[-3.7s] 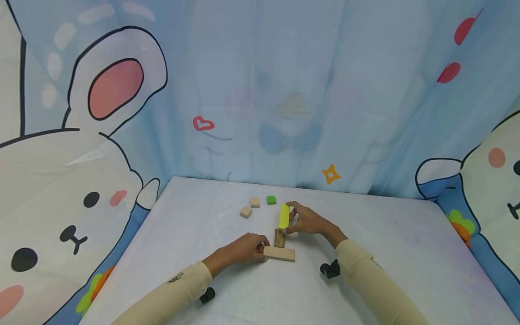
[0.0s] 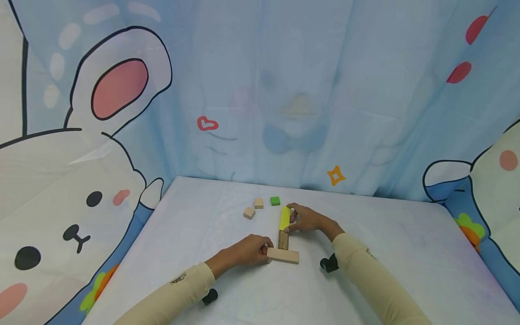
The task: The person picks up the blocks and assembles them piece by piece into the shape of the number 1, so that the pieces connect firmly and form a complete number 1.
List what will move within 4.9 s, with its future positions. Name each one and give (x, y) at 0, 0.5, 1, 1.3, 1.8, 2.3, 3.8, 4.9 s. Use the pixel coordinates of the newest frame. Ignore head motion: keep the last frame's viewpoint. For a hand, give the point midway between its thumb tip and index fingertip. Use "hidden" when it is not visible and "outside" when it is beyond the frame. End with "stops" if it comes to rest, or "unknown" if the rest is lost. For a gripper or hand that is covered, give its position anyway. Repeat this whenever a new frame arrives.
right hand: (299, 217) (299, 217) (299, 217) (299, 217) (299, 216) (298, 212) (292, 198) (289, 199)

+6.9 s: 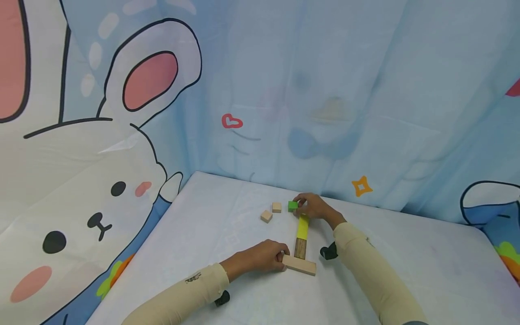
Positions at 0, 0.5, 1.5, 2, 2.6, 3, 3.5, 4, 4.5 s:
green cube block: (292, 206) (294, 206) (296, 207) (299, 207) (303, 208) (305, 207) (307, 208) stops
right hand: (307, 205) (308, 205) (311, 206) (313, 206) (317, 207) (319, 207) (320, 206) (322, 206) (325, 207)

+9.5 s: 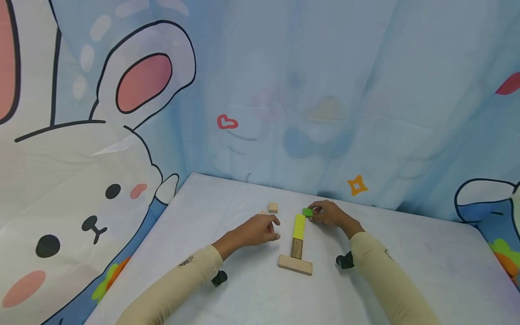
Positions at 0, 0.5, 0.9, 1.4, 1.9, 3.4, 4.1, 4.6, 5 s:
left hand: (293, 229) (290, 215) (287, 207) stops

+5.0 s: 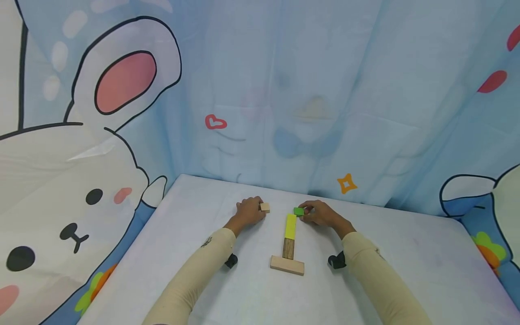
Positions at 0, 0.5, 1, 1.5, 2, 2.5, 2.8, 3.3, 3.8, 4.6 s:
small plain wooden cube: (265, 208) (265, 208) (266, 208) (267, 207) (268, 207) (270, 207) (272, 206) (275, 206) (278, 206) (283, 207)
left hand: (278, 207) (279, 207) (279, 208) (281, 207) (282, 207) (284, 206) (286, 207) (289, 207) (292, 207) (296, 207)

